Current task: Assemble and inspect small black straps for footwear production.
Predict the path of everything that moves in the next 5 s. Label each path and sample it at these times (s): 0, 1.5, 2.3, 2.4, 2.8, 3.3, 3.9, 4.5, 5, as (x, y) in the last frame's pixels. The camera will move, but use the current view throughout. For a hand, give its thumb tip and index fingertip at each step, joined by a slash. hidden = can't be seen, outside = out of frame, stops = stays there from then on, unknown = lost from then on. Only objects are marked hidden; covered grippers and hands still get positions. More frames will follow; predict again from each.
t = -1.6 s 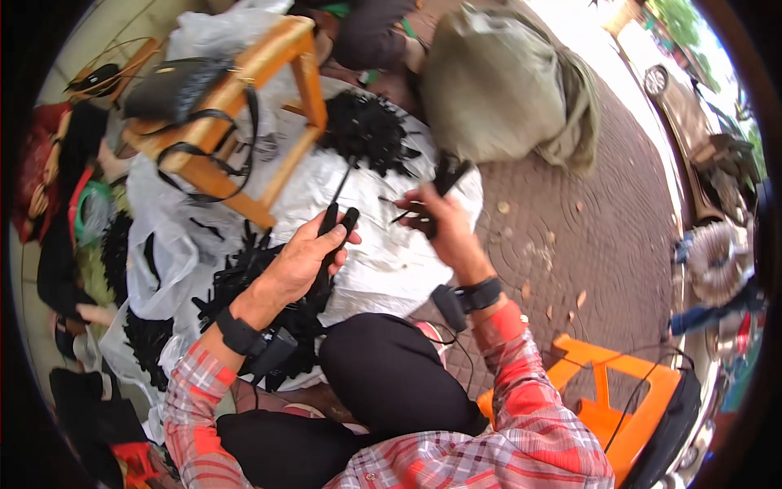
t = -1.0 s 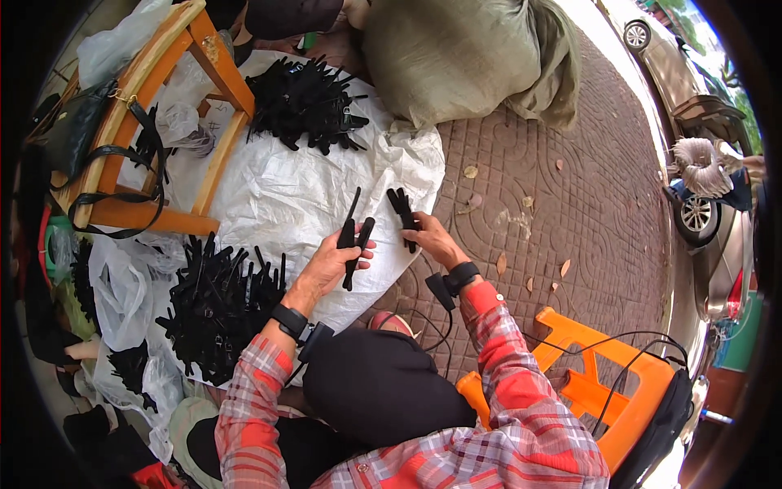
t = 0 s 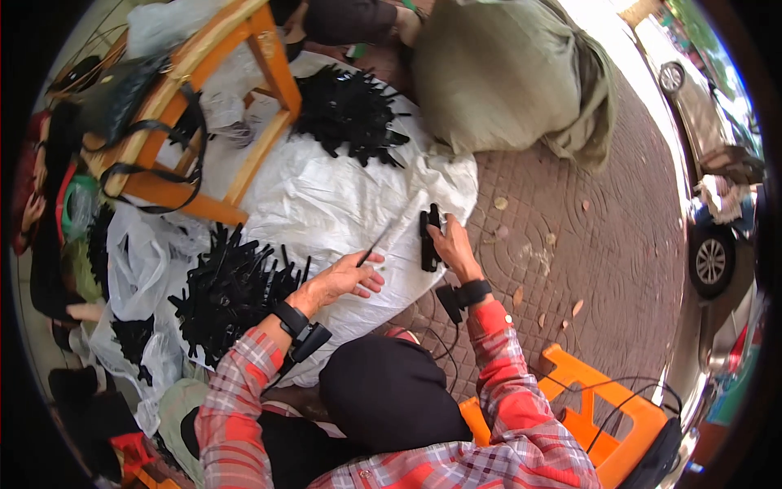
bundle of short black straps: (429, 237) hidden (425, 233) (420, 234) (393, 239) (338, 249) (395, 237) (425, 231) (435, 241)
long thin black strap: (373, 249) (129, 288) (234, 317) hidden hidden hidden hidden hidden hidden
short black strap: hidden hidden hidden hidden (260, 274) (295, 279) (177, 244) (425, 217) hidden
left hand: (376, 269)/(380, 257) (120, 291)/(125, 296) (209, 303)/(217, 309) (216, 310)/(224, 313) (140, 260)/(139, 256) (151, 257)/(151, 258) (185, 269)/(174, 227) (278, 299)/(275, 269) (270, 309)/(272, 284)
right hand: (431, 228)/(437, 218) (252, 271)/(245, 261) (426, 219)/(431, 209) (363, 231)/(363, 216) (253, 273)/(259, 274) (291, 279)/(297, 281) (185, 262)/(195, 264) (425, 234)/(438, 226) (435, 245)/(448, 227)

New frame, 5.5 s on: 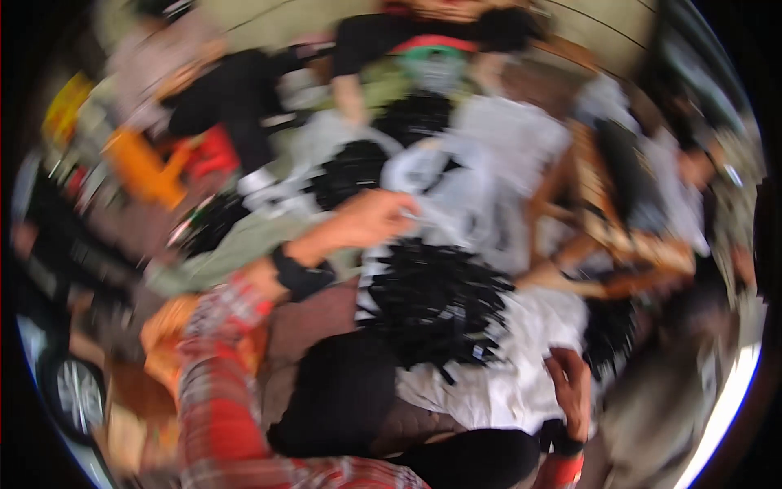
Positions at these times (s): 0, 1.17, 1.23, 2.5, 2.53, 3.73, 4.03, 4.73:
left hand: (406, 228)/(411, 216) (302, 274)/(301, 262) (294, 264)/(292, 248) (356, 287)/(362, 276) (353, 286)/(359, 275) (620, 205)/(629, 200) (671, 201)/(677, 202) (653, 191)/(657, 188)
right hand: (551, 362)/(554, 350) (529, 386)/(531, 377) (520, 387)/(521, 379) (497, 406)/(500, 399) (497, 408)/(500, 401) (673, 226)/(686, 215) (647, 237)/(653, 217) (650, 256)/(657, 236)

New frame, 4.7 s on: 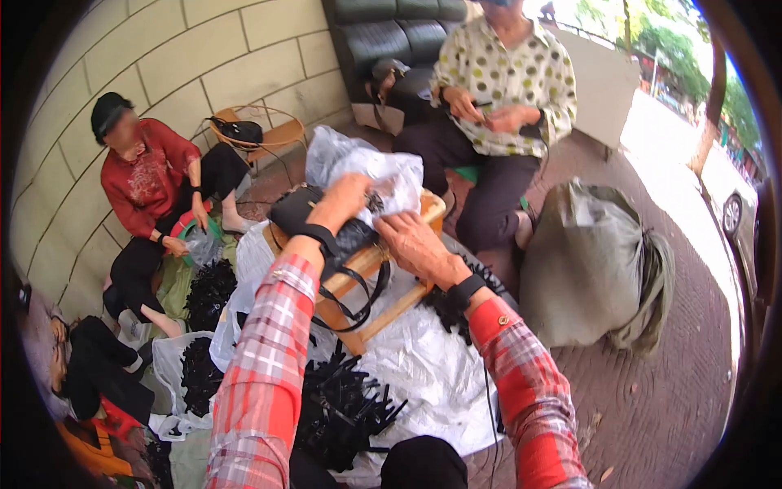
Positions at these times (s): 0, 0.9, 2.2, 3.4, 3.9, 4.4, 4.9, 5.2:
small metal buckles: hidden (311, 156) (427, 402) (419, 407) (427, 418) (434, 416) (422, 414) (415, 406)
short black strap: hidden hidden hidden (438, 417) (424, 418) (433, 417) (446, 401) (439, 394)
left hand: (359, 192)/(362, 185) (296, 155)/(307, 150) (424, 404)/(428, 394) (418, 408)/(426, 399) (425, 424)/(426, 412) (438, 423)/(437, 413) (441, 407)/(438, 398) (436, 400)/(433, 391)
right hand: (390, 239)/(379, 222) (506, 401)/(512, 393) (518, 398)/(522, 392) (441, 417)/(434, 412) (437, 424)/(435, 431) (441, 420)/(441, 420) (446, 399)/(456, 384) (442, 394)/(457, 372)

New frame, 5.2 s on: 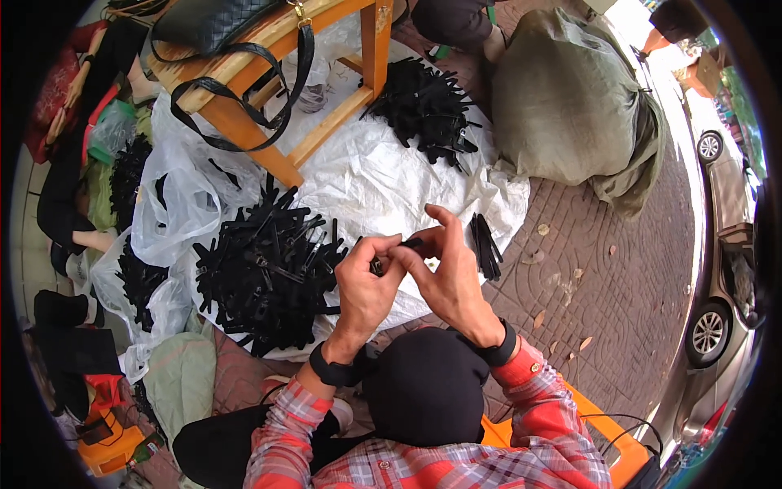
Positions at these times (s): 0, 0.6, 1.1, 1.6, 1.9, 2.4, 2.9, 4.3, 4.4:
small metal buckles: (376, 265) (385, 268) (392, 270) (388, 268) (388, 269) (392, 266) hidden (380, 277) (381, 277)
short black strap: (408, 246) (416, 252) (423, 257) (420, 259) (418, 260) (414, 254) (398, 253) (418, 268) (419, 267)
left hand: (405, 254)/(400, 241) (433, 259)/(433, 251) (421, 257)/(424, 249) (413, 259)/(419, 251) (414, 262)/(417, 252) (412, 254)/(415, 246) (387, 248)/(405, 240) (403, 277)/(409, 259) (403, 277)/(407, 257)
right hand: (413, 246)/(432, 212) (436, 251)/(444, 224) (435, 245)/(447, 217) (434, 246)/(439, 222) (432, 249)/(443, 226) (417, 254)/(439, 235) (418, 286)/(410, 265) (423, 280)/(415, 247) (422, 277)/(414, 243)

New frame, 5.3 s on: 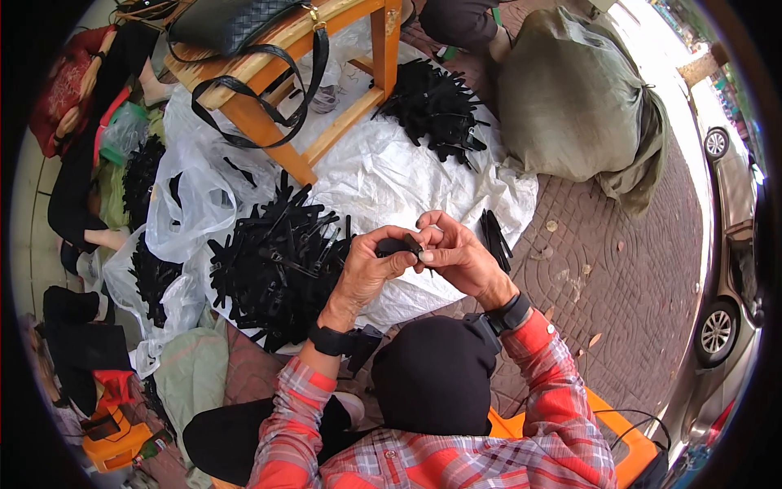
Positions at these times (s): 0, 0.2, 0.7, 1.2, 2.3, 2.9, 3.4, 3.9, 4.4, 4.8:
short black strap: (407, 249) (416, 250) (416, 253) (404, 255) (436, 268) (438, 271) (474, 240) (459, 254) (506, 225) hidden
left hand: (413, 258)/(416, 235) (410, 252)/(410, 241) (421, 255)/(416, 243) (423, 267)/(420, 251) (429, 253)/(434, 267) (440, 265)/(433, 265) (426, 255)/(419, 237) (434, 261)/(432, 254) (435, 261)/(442, 264) (432, 258)/(445, 253)
right hand: (426, 252)/(420, 223) (421, 240)/(414, 232) (427, 239)/(433, 226) (421, 252)/(423, 243) (444, 274)/(443, 283) (446, 278)/(445, 285) (469, 249)/(466, 253) (460, 264)/(463, 260) (509, 238)/(510, 231) (494, 251)/(491, 237)

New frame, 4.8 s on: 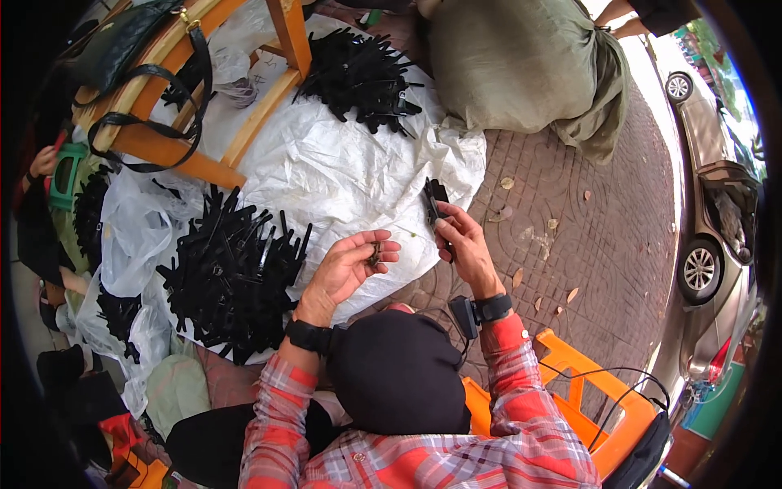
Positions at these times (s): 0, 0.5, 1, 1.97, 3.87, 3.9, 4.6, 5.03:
small metal buckles: (374, 256) (365, 255) (369, 252) (380, 258) (355, 250) stops
short black strap: (437, 224) (408, 247) (386, 256) (382, 260) (377, 237) stops
left hand: (371, 243)/(386, 234) (363, 250)/(373, 236) (364, 253)/(372, 238) (373, 264)/(375, 249) (373, 241)/(373, 230) (372, 241)/(373, 230) (372, 241)/(374, 235) (373, 243)/(376, 237)
right hand: (440, 224)/(436, 207) (411, 251)/(411, 245) (397, 264)/(392, 257) (388, 258)/(387, 256) (388, 226)/(393, 202) (388, 226)/(393, 203) (391, 229)/(386, 215) (392, 229)/(385, 214)

